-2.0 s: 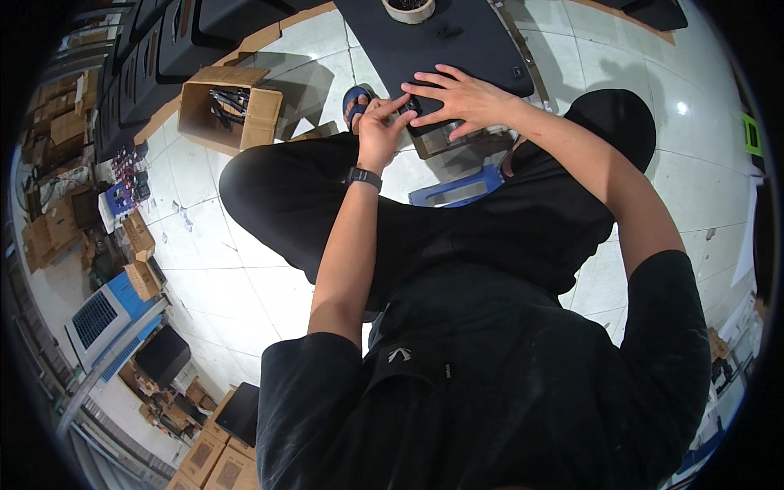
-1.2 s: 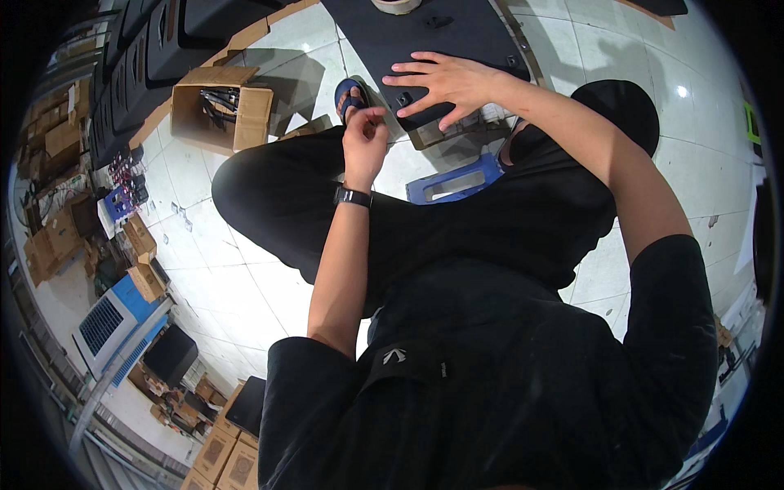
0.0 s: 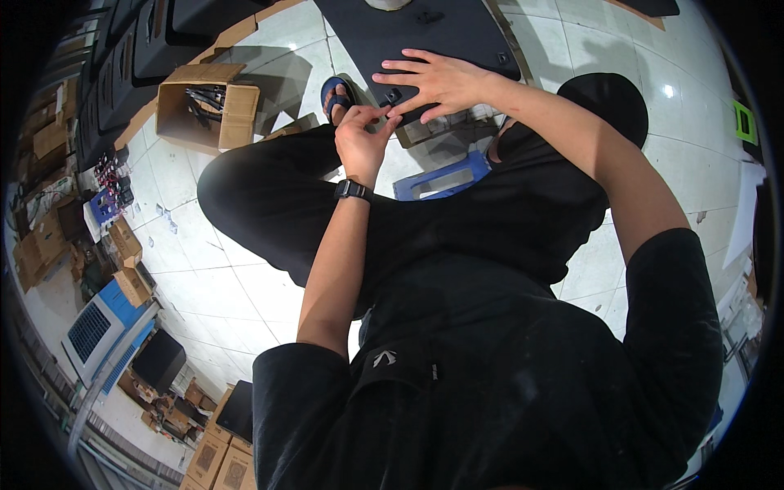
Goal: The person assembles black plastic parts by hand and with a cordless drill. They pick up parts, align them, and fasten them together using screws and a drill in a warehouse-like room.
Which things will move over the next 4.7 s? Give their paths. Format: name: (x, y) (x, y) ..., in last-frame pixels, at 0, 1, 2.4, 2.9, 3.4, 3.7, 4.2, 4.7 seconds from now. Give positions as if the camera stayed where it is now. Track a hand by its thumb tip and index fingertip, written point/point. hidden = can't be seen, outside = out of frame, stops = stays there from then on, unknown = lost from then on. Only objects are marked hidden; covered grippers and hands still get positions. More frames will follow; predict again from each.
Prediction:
left hand: (399, 118)/(387, 109) (393, 103)/(389, 94) (413, 137)/(372, 88) stops
right hand: (424, 121)/(389, 114) (426, 123)/(395, 110) (444, 114)/(401, 109) (440, 119)/(398, 111) (438, 111)/(402, 111) (435, 110)/(400, 111) stops

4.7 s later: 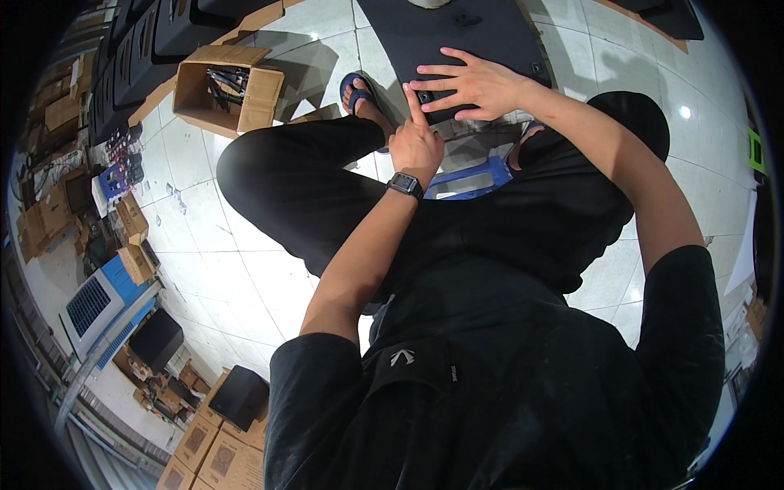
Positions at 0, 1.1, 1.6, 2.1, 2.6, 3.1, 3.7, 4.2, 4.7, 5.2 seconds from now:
left hand: (433, 137)/(398, 89) (432, 137)/(398, 89) (430, 138)/(399, 89) (428, 134)/(399, 89) (431, 136)/(391, 91) (432, 136)/(394, 89) (425, 130)/(389, 81) (522, 81)/(518, 58) stops
right hand: (459, 116)/(424, 113) (463, 109)/(432, 99) (465, 115)/(434, 108) (460, 117)/(426, 112) (454, 119)/(421, 113) (457, 119)/(422, 113) (467, 107)/(438, 85) (526, 110)/(539, 51) (515, 106)/(527, 44) (516, 103)/(528, 43)

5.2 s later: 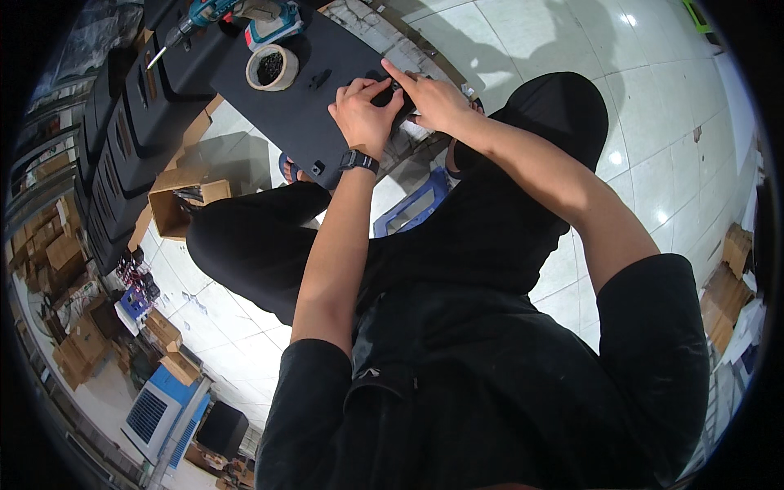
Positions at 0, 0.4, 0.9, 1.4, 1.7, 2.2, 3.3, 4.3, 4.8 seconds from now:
teal cordless drill: (233, 11) (233, 11) (233, 11) (216, 5) (221, 5) (641, 53) (446, 168) (467, 159) (463, 160)
left hand: (399, 96)/(388, 83) (400, 95)/(387, 83) (339, 105)/(326, 92) (285, 64)/(283, 62) (288, 67)/(287, 65) (280, 66)/(279, 57) (299, 82)/(312, 65) (316, 64)/(336, 54) (327, 64)/(347, 59)
right hand: (412, 118)/(387, 60) (419, 116)/(394, 52) (411, 50)/(414, 1) (254, 33)/(253, 16) (249, 27)/(249, 19) (594, 75)/(589, 46) (442, 172)/(454, 138) (455, 174)/(457, 160) (458, 169)/(458, 150)

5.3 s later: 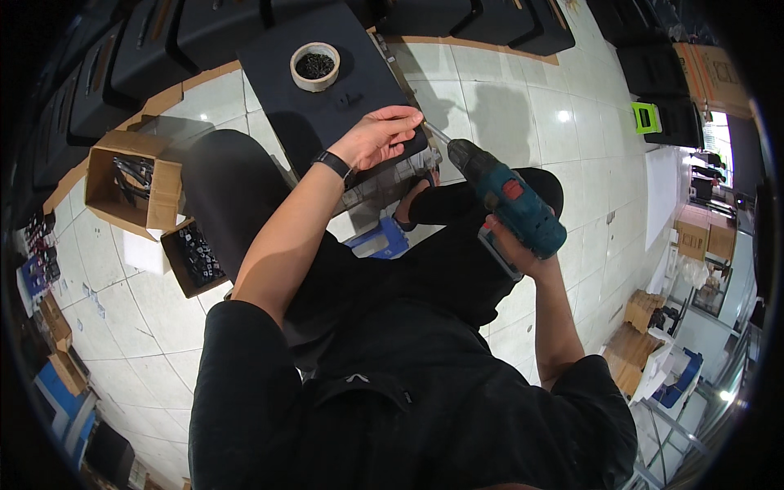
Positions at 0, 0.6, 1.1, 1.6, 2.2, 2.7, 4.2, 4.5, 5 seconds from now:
teal cordless drill: (511, 203) (500, 165) (492, 150) (486, 134) (482, 128) (506, 141) (430, 199) (424, 203) (437, 204)
small black screw: hidden hidden hidden hidden hidden hidden (304, 141) (297, 149) (307, 161)
left hand: (415, 117)/(416, 115) (410, 145)/(416, 130) (408, 144)/(413, 130) (413, 139)/(409, 118) (414, 139)/(409, 122) (410, 124)/(407, 106) (290, 142)/(299, 144) (286, 148)/(296, 152) (298, 159)/(304, 153)
right hand: (491, 221)/(497, 201) (475, 182)/(480, 178) (467, 170)/(471, 167) (466, 158)/(472, 152) (465, 156)/(472, 149) (487, 166)/(491, 156) (407, 225)/(401, 200) (406, 231)/(397, 204) (420, 233)/(413, 201)

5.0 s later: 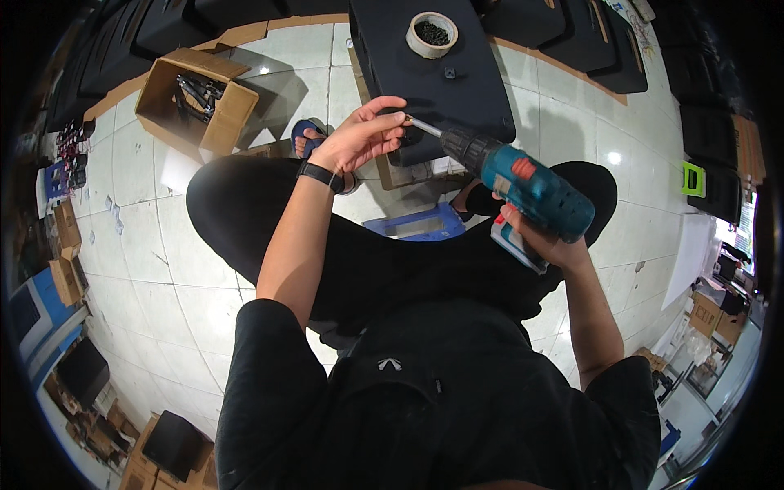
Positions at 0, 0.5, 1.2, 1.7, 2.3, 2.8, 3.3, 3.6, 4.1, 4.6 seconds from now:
teal cordless drill: (529, 190) (505, 167) (484, 152) (472, 141) (467, 137) (571, 120) (548, 27) (533, 37) (519, 51) (518, 56)
small black plastic foot: hidden (393, 143) (392, 140) (391, 141) (394, 141) (408, 135) hidden hidden hidden hidden
small black plastic foot: (450, 73) (450, 73) (450, 73) (450, 73) (450, 73) (450, 73) (450, 73) (445, 76) (444, 30) outside
small black screw: (405, 118) (411, 141) (403, 139) hidden hidden hidden hidden hidden hidden hidden
left hand: (398, 113)/(404, 110) (409, 149)/(414, 136) (407, 149)/(407, 131) (408, 147)/(402, 126) (411, 149)/(404, 129) (408, 148)/(407, 133) (433, 107)/(432, 89) (446, 89)/(444, 72) (378, 10)/(371, 11) (444, 2)/outside
right hand: (507, 213)/(508, 181) (482, 196)/(481, 182) (471, 187)/(466, 167) (464, 177)/(460, 154) (459, 171)/(462, 151) (535, 140)/(536, 132) (520, 26)/(531, 17) (500, 36)/(532, 22) (478, 67)/(503, 41) (482, 35)/(495, 14)

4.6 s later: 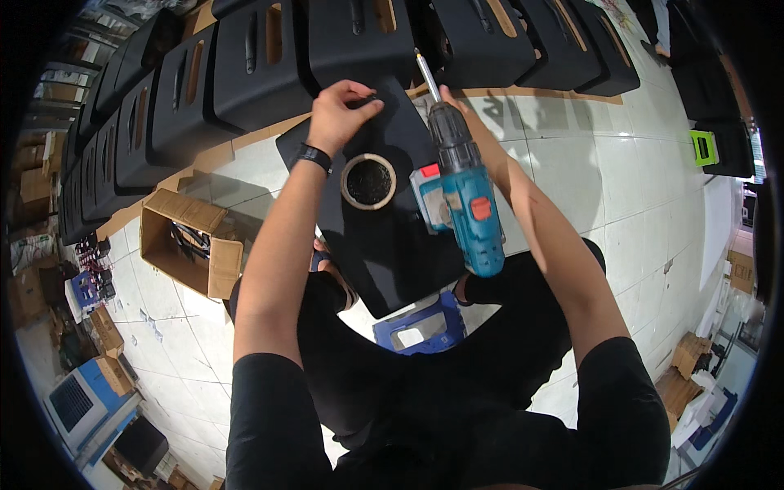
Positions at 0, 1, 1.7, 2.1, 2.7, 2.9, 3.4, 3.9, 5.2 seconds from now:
small black plastic foot: (371, 96) (380, 114) (381, 112) (390, 115) (383, 124) (383, 123) (382, 119) (379, 103) (372, 108)
left hand: (377, 104)/(367, 95) (366, 110)/(382, 85) (371, 112)/(388, 82) (383, 114)/(388, 83) (370, 126)/(377, 92) (371, 125)/(382, 89) (385, 127)/(380, 109) (380, 112)/(371, 101) (358, 116)/(371, 93)
right hand: (433, 131)/(443, 91) (380, 135)/(396, 80) (385, 128)/(396, 79) (388, 128)/(396, 85) (380, 137)/(383, 91) (381, 135)/(384, 90) (381, 140)/(383, 93) (374, 145)/(379, 90) (368, 143)/(375, 83)

